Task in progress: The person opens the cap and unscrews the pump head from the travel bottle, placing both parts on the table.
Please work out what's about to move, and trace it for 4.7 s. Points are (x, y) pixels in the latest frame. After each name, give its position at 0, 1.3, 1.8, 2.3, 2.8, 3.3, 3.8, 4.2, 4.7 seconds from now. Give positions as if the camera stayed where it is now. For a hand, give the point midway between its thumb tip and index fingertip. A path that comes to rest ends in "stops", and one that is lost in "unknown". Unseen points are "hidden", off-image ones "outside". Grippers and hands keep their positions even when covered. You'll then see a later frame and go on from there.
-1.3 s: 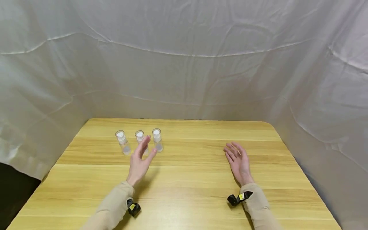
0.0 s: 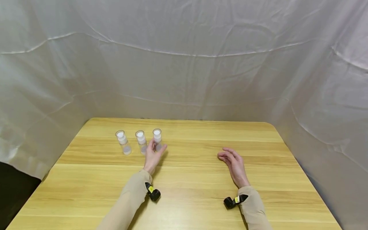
clear travel bottle body: (158, 146) (168, 154) (179, 164) (186, 168) stops
clear plastic cap: (157, 133) (167, 142) (179, 152) (187, 157) stops
white pump head: (157, 137) (167, 146) (179, 155) (187, 160) stops
left hand: (162, 141) (173, 151) (185, 162) (193, 167) stops
right hand: (225, 149) (224, 150) (224, 150) (224, 150) (224, 150) (215, 149) (202, 151) (193, 157) (188, 159)

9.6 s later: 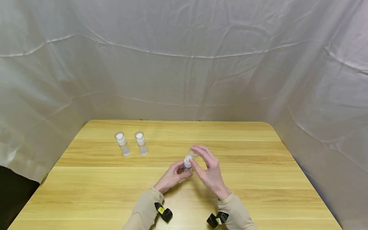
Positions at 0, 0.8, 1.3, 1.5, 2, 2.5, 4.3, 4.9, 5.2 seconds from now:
clear plastic cap: (193, 154) (211, 146) (221, 144) (222, 145) (225, 150) (227, 152) (231, 152) stops
right hand: (192, 154) (208, 146) (218, 144) (219, 145) (223, 150) (225, 152) (228, 152) (230, 150) (230, 146)

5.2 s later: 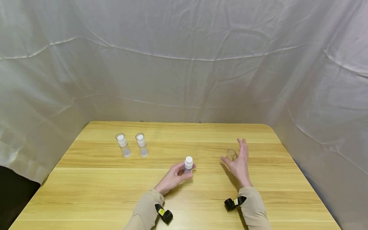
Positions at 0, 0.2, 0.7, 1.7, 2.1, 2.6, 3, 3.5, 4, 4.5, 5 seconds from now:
right hand: (231, 148) (230, 146) (216, 144) (189, 160) (188, 162) stops

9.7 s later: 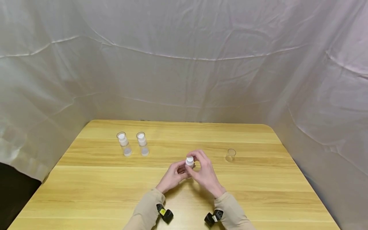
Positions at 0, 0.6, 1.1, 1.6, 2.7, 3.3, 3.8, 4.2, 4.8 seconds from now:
white pump head: (190, 162) (190, 161) (190, 161) (190, 161) (190, 161) (191, 160) (197, 153) (205, 150) (212, 152)
right hand: (188, 162) (188, 162) (188, 162) (188, 162) (189, 162) (190, 160) (198, 153) (206, 151) (213, 152)

